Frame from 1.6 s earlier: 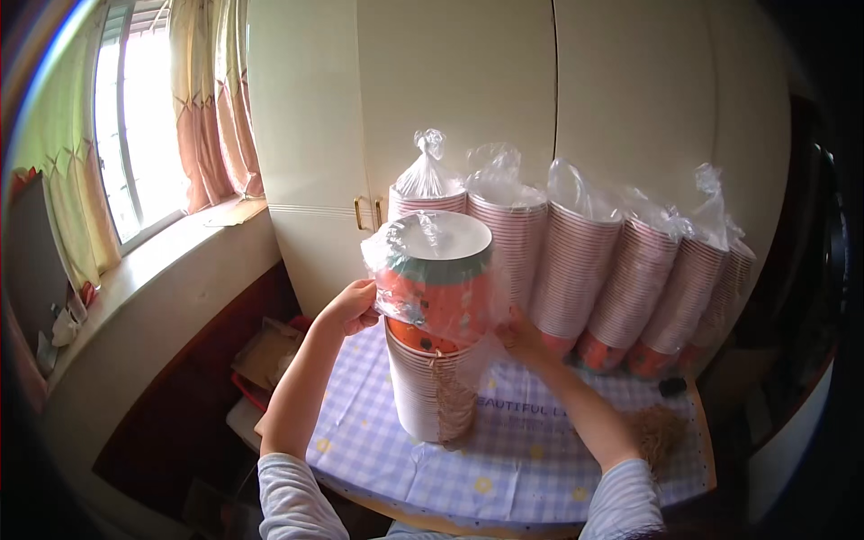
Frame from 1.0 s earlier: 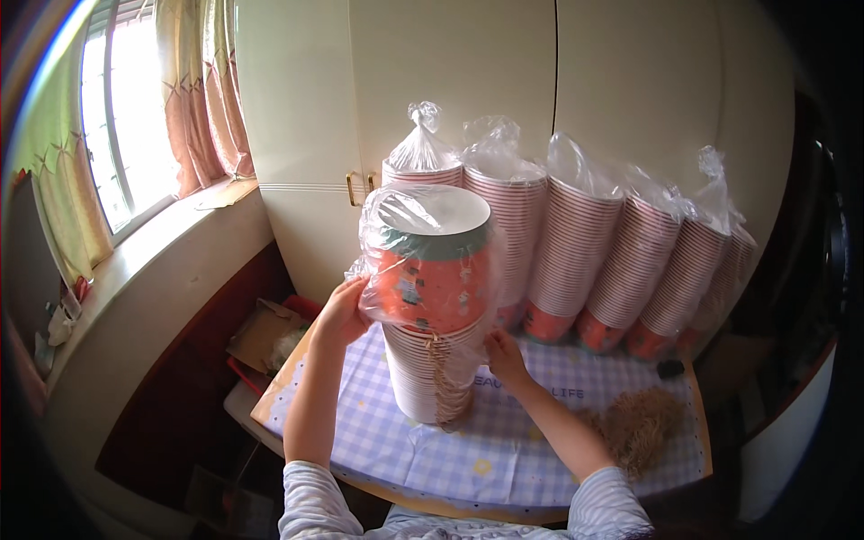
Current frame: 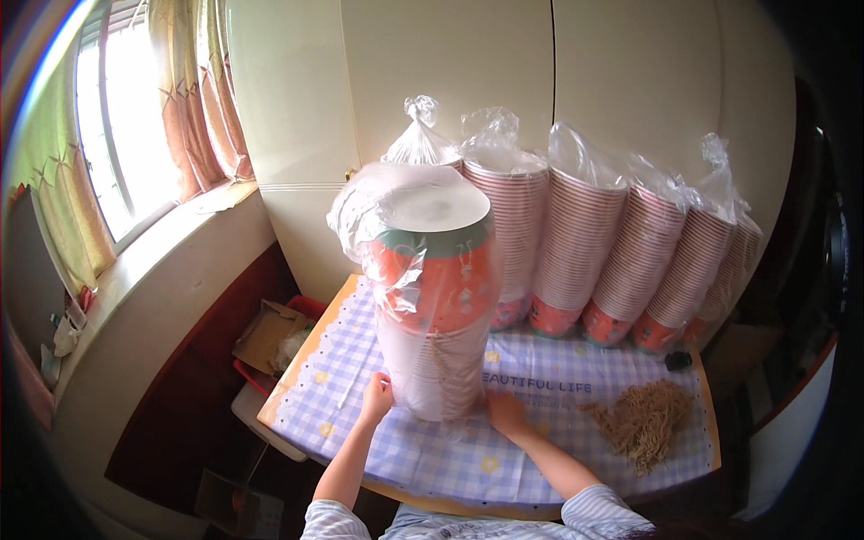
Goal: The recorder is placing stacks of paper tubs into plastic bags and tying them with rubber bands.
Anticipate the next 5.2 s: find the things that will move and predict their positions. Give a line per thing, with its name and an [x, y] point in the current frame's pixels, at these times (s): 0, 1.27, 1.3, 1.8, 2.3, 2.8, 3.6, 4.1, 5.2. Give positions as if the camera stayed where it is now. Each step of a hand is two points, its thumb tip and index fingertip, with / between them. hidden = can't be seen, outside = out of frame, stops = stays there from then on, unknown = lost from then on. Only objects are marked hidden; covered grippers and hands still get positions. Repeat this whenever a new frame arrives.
clear plastic bag: [425, 286] [427, 273] [429, 275] [428, 276] [441, 276] [432, 287] [432, 293] [430, 292] [434, 302]
left hand: [391, 381]/[387, 381] [407, 400]/[399, 384] [407, 401]/[399, 386] [366, 301]/[363, 264] [411, 366]/[388, 334] [405, 381]/[396, 358] [402, 391]/[396, 373] [400, 389]/[394, 374] [424, 198]/[428, 198]
right hand: [488, 403]/[490, 399] [473, 414]/[478, 385] [475, 414]/[479, 386] [470, 316]/[503, 270] [456, 367]/[486, 327] [458, 375]/[487, 335] [454, 405]/[479, 362] [455, 406]/[477, 362] [431, 224]/[427, 202]

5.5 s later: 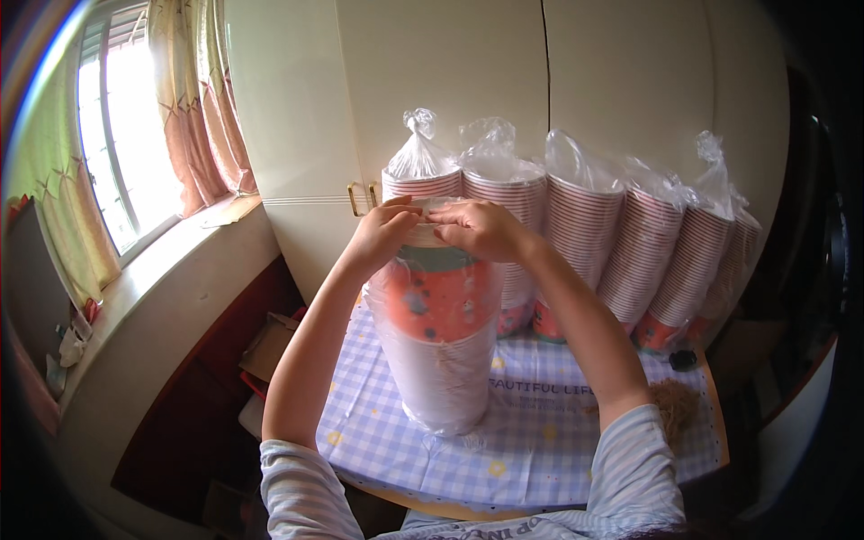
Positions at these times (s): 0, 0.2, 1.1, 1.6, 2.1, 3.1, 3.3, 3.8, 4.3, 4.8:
stack of orange paper tubs with twine handles: [440, 324] [440, 324] [440, 324] [440, 324] [442, 320] [501, 331] [536, 338] [487, 373] [496, 327] [583, 347]
clear plastic bag: [437, 310] [437, 313] [437, 313] [440, 314] [440, 311] [501, 317] [535, 329] [485, 373] [494, 327] [579, 347]
left hand: [410, 215]/[419, 210] [409, 216]/[416, 211] [410, 344]/[377, 290] [428, 394]/[391, 344] [434, 429]/[405, 390] [428, 411]/[435, 406] [427, 401]/[430, 390] [396, 338]/[393, 323] [524, 255]/[511, 236] [600, 341]/[619, 307]
right hand: [441, 232]/[434, 220] [442, 235]/[432, 222] [468, 334]/[493, 273] [464, 392]/[491, 332] [467, 426]/[479, 370] [590, 309]/[602, 265] [637, 335]/[655, 290] [575, 423]/[589, 409] [525, 438]/[507, 441] [620, 421]/[601, 406]

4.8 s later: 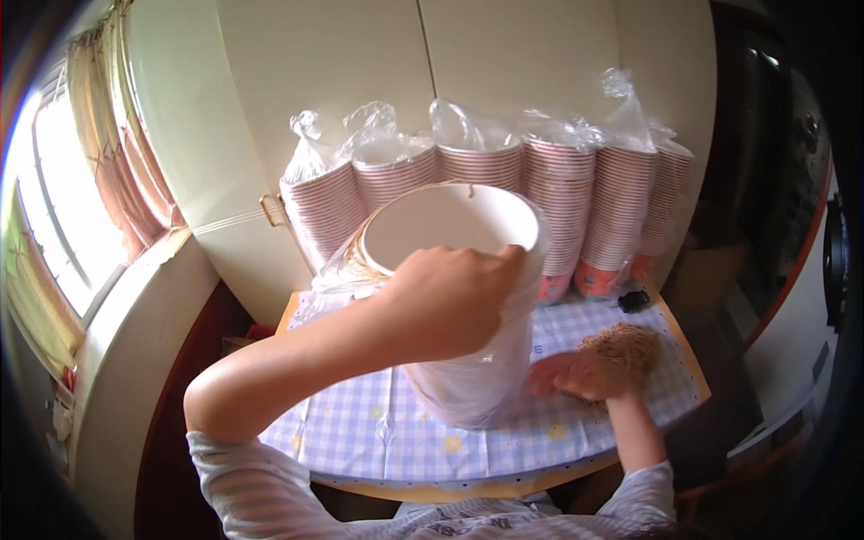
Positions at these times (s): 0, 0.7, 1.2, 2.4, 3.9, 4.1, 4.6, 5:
clear plastic bag: [462, 317] [439, 299] [427, 250] [453, 225] [461, 240] [457, 230] [429, 280] [432, 268]
left hand: [484, 307]/[502, 267] [308, 220]/[310, 209] [300, 26]/[306, 42] outside [481, 138]/[487, 134] [447, 182]/[443, 134] [424, 290]/[424, 262] [400, 325]/[403, 293]
right hand: [555, 382]/[532, 369] [491, 327]/[468, 271] [511, 199]/[502, 161] outside [427, 215]/[417, 190] [434, 204]/[414, 197] [443, 266]/[426, 257] [438, 281]/[419, 272]

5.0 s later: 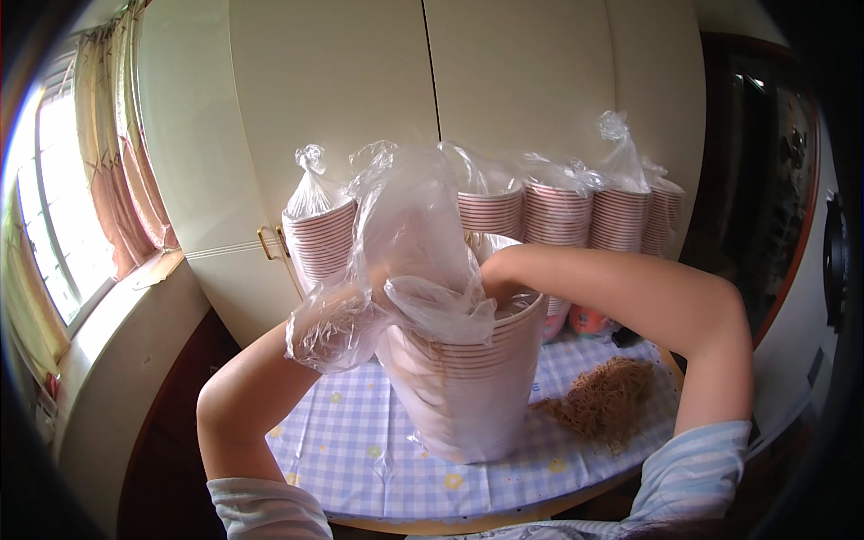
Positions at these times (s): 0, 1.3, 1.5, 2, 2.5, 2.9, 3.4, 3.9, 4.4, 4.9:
clear plastic bag: [439, 310] [441, 282] [449, 279] [465, 273] [466, 299] [460, 319] [458, 322] [464, 328] [470, 331] [470, 336]
right hand: [444, 322]/[424, 314] [481, 33]/[483, 44] [563, 90]/[555, 69] [494, 205]/[450, 222] [472, 239]/[474, 238] [475, 283]/[482, 283] [489, 271]/[487, 267] [466, 238]/[438, 214] [510, 211]/[481, 191] [498, 247]/[468, 170]

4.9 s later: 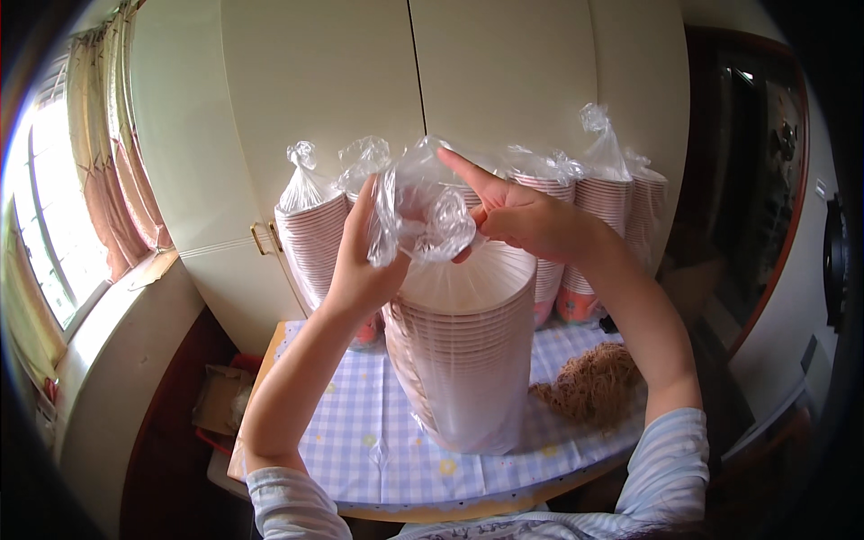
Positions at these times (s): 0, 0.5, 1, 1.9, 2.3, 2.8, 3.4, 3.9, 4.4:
stack of orange paper tubs with twine handles: [462, 347] [462, 347] [462, 347] [462, 347] [462, 347] [462, 347] [462, 347] [462, 347] [410, 337]
clear plastic bag: [456, 317] [458, 314] [458, 317] [462, 327] [463, 325] [467, 327] [456, 336] [462, 334] [422, 329]
left hand: [414, 227]/[398, 183] [427, 215]/[412, 168] [414, 230]/[409, 183] [439, 242]/[433, 221] [445, 200]/[439, 190] [478, 211]/[486, 213] [473, 240]/[461, 248] [375, 383]/[362, 342] [435, 469]/[395, 434]
right hand: [478, 228]/[450, 160] [462, 240]/[418, 201] [459, 245]/[429, 198] [443, 194]/[443, 169] [453, 180]/[452, 152] [468, 166]/[477, 145] [669, 50]/[656, 19] [543, 406]/[548, 337] [449, 443]/[443, 421]

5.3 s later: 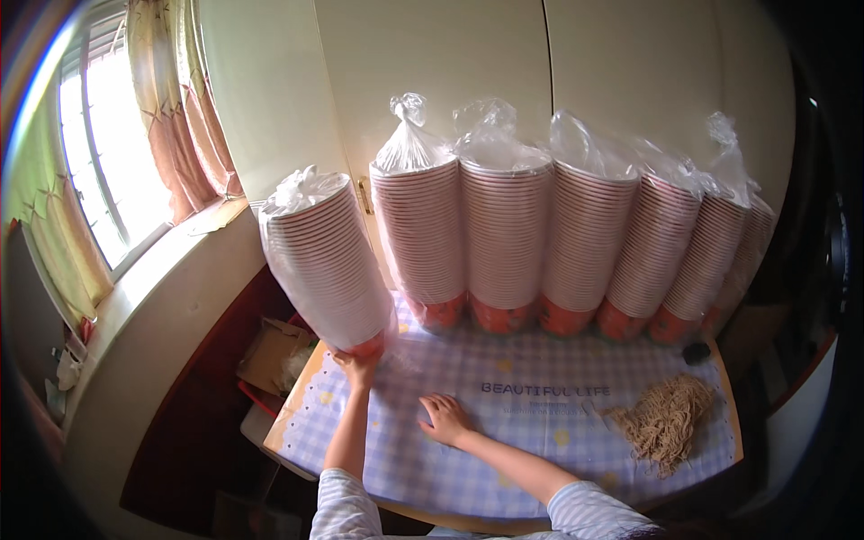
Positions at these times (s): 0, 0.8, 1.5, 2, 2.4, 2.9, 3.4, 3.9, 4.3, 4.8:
stack of orange paper tubs with twine handles: [328, 270] [352, 241] stops
clear plastic bag: [325, 265] [351, 235] stops
stack of paper tubs in a knotted bag: [423, 236] [423, 236] [428, 244] [430, 259] [439, 364] [459, 393] [460, 400] stops
left hand: [381, 346]/[324, 339] [393, 310]/[348, 306] [435, 196]/[415, 170] [431, 265]/[419, 254] [439, 441]/[443, 432] [452, 489]/[457, 478] [459, 527]/[465, 521] outside/[485, 538] outside outside/[478, 539]
right hand: [420, 420]/[423, 398] [421, 425]/[427, 399] [422, 422]/[425, 403] [424, 454]/[424, 429] [435, 525]/[428, 495] [478, 530]/[478, 521] outside/[493, 530] outside outside outside

